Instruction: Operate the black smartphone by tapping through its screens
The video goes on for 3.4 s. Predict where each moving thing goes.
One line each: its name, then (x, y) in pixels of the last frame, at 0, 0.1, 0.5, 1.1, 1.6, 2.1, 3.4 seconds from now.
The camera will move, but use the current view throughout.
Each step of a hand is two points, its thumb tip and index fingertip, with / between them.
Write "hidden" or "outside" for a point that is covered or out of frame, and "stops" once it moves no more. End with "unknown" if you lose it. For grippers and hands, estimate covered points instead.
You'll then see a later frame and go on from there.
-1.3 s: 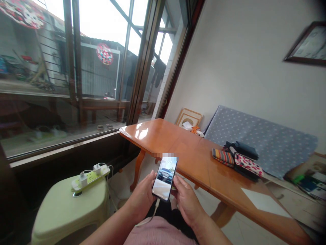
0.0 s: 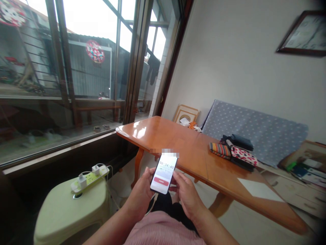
right hand: (175, 172)/(167, 173) (175, 172)/(168, 173) (175, 173)/(167, 173) (169, 178)/(165, 177) (164, 181)/(164, 178) (165, 180)/(164, 180) (165, 183)/(164, 179)

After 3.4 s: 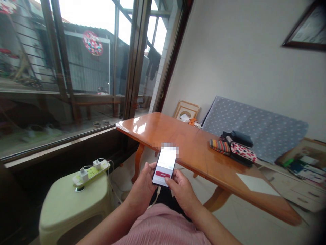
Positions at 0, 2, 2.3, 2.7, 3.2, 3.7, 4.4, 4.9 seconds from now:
black smartphone: (165, 166) (172, 170) (171, 170) (167, 167) stops
left hand: (149, 163)/(162, 162) (158, 175)/(165, 167) (154, 169)/(166, 167) (148, 164)/(163, 163) stops
right hand: (166, 177)/(165, 174) (175, 157)/(181, 151) (177, 156)/(180, 150) (177, 162)/(172, 164) (172, 169)/(169, 170) stops

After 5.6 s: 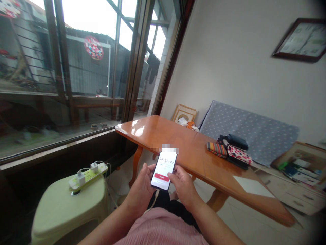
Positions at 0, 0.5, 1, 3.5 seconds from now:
black smartphone: (164, 168) (161, 166) (155, 163) (153, 164)
left hand: (148, 164)/(162, 165) (145, 162)/(158, 162) (141, 160)/(153, 158) (140, 166)/(149, 159)
right hand: (168, 173)/(166, 168) (164, 176)/(162, 171) (158, 176)/(157, 169) (152, 171)/(154, 166)

